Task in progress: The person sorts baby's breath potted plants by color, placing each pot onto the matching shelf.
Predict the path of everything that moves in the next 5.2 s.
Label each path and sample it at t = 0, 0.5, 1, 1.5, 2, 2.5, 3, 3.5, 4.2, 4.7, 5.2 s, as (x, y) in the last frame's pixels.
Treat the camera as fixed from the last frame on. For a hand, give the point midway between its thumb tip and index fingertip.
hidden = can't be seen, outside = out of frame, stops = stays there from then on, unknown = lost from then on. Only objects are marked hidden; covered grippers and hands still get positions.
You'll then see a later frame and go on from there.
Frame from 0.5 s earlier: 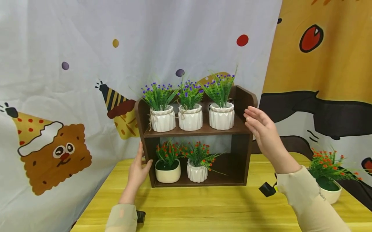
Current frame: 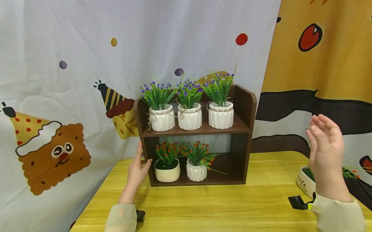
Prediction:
cream oval "Life" pot with orange-red flowers: (308, 180) (308, 180) (308, 180) (308, 180) (322, 182) (321, 181) (322, 181) (321, 178) (319, 159) (312, 142) (305, 143)
right hand: (317, 121) outside (365, 162) (352, 178) (333, 179) (328, 181) (328, 180) (329, 179) (329, 159) (322, 142) (309, 142)

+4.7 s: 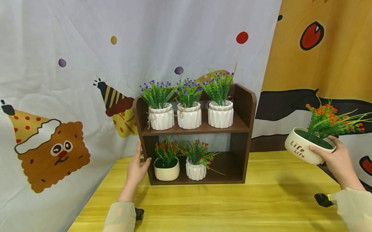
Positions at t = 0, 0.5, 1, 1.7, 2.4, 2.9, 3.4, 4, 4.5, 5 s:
cream oval "Life" pot with orange-red flowers: (311, 142) (300, 142) (283, 152) (259, 165) (234, 174) (228, 173) (225, 172) (223, 170) (222, 165) (221, 165)
right hand: (323, 142) (310, 142) (292, 155) (264, 167) (241, 173) (234, 172) (229, 172) (229, 168) (232, 164) unknown

